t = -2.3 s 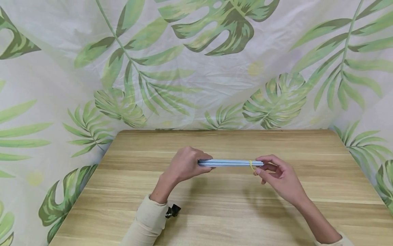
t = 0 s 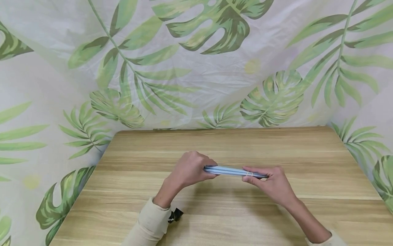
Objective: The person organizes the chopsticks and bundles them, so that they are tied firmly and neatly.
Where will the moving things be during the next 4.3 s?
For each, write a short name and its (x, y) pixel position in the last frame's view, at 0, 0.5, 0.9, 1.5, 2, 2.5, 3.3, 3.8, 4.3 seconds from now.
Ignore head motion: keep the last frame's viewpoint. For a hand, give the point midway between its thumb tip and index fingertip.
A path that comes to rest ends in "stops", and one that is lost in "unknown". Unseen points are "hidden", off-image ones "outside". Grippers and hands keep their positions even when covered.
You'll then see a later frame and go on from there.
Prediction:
bundle of light blue chopsticks: (229, 171) (224, 164) (225, 167) (226, 168) (227, 168) (230, 173) (229, 169) (229, 170) (230, 172)
yellow rubber band: (248, 175) (248, 164) (248, 168) (248, 170) (249, 170) (247, 175) (248, 170) (248, 170) (246, 174)
right hand: (235, 173) (245, 166) (242, 169) (242, 171) (243, 171) (237, 175) (243, 171) (242, 171) (235, 172)

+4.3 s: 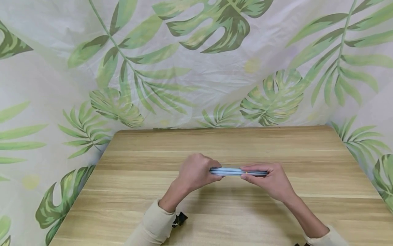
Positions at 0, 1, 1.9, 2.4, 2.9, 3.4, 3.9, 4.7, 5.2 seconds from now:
yellow rubber band: (246, 173) (245, 170) (244, 170) (240, 168) (239, 167) (238, 167) (238, 167) (237, 171) (236, 170)
right hand: (235, 171) (238, 170) (235, 170) (236, 168) (232, 168) (231, 168) (232, 168) (227, 172) (229, 172)

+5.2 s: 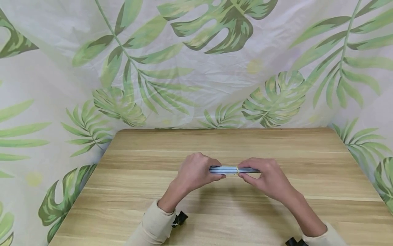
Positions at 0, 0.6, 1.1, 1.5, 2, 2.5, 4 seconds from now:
left hand: (215, 172) (216, 174) (216, 172) (215, 172) (217, 174) (213, 174) (199, 170)
right hand: (231, 172) (228, 173) (231, 172) (228, 173) (226, 173) (232, 173) (249, 173)

